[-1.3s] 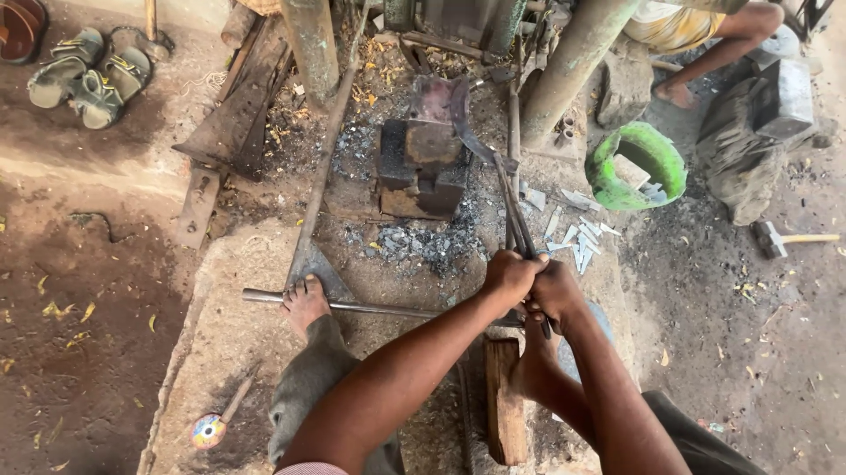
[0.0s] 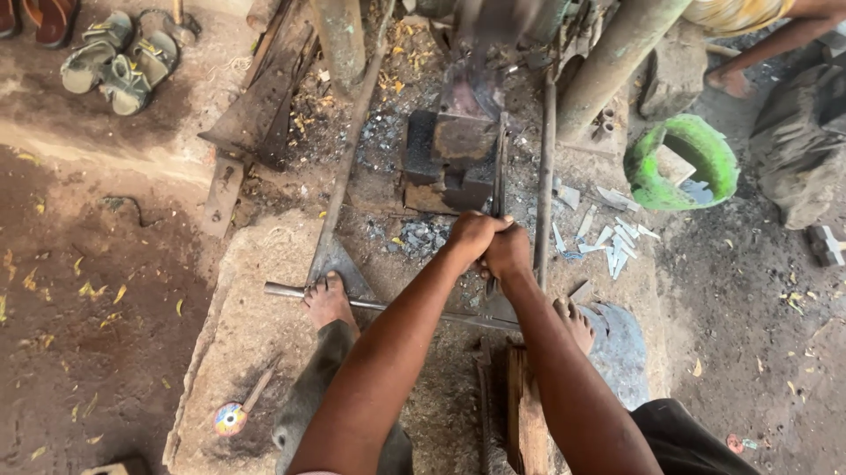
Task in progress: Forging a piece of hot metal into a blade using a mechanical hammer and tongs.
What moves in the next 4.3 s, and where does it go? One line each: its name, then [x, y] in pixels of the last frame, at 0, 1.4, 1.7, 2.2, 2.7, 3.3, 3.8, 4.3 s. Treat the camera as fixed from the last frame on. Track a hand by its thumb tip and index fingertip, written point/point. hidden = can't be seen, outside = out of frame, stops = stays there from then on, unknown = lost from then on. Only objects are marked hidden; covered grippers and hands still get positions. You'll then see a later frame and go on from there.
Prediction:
long metal tongs: [500, 187] [510, 185] [504, 191] [505, 190] [487, 204] [469, 178] [438, 188] [404, 192]
curved metal blade: [489, 92] [473, 100] [463, 102] [461, 99] [476, 102] [465, 107] [458, 100] [439, 106]
left hand: [505, 218]/[499, 234] [528, 217]/[522, 235] [527, 226]/[522, 246] [530, 224]/[518, 244] [513, 210]/[511, 230] [491, 184]/[484, 217] [442, 215]/[432, 212] [402, 220]/[394, 221]
right hand: [485, 232]/[481, 240] [503, 236]/[506, 238] [501, 247]/[503, 250] [509, 246]/[522, 239] [494, 272]/[493, 276] [466, 250]/[469, 262] [423, 260]/[428, 265] [378, 267]/[382, 271]

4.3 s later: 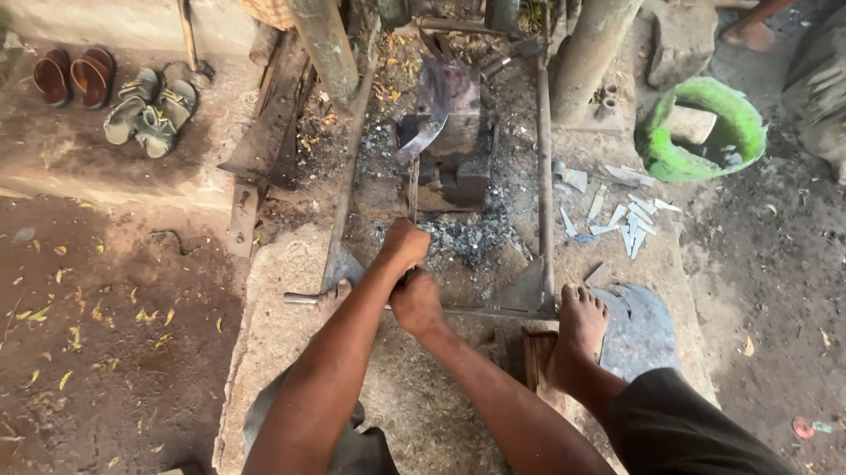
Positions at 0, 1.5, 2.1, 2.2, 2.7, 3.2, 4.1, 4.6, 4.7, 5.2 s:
long metal tongs: [412, 206] [425, 208] [443, 199] [447, 197] [463, 184] [454, 192] [434, 205] [435, 201] [441, 195] [456, 176]
curved metal blade: [436, 119] [454, 116] [459, 106] [460, 106] [455, 113] [463, 106] [456, 113] [456, 112] [457, 104] [462, 92]
left hand: [416, 232]/[410, 234] [440, 218]/[438, 238] [464, 226]/[464, 233] [467, 221]/[466, 232] [487, 202]/[485, 216] [478, 212]/[472, 227] [454, 231]/[452, 239] [457, 230]/[452, 245] [464, 221]/[459, 236] [480, 205]/[474, 218]
right hand: [391, 280]/[396, 284] [423, 279]/[425, 282] [445, 264]/[444, 266] [449, 261]/[448, 263] [471, 251]/[467, 253] [461, 259]/[458, 264] [430, 271]/[433, 277] [439, 273]/[436, 279] [446, 262]/[444, 270] [474, 238]/[473, 243]

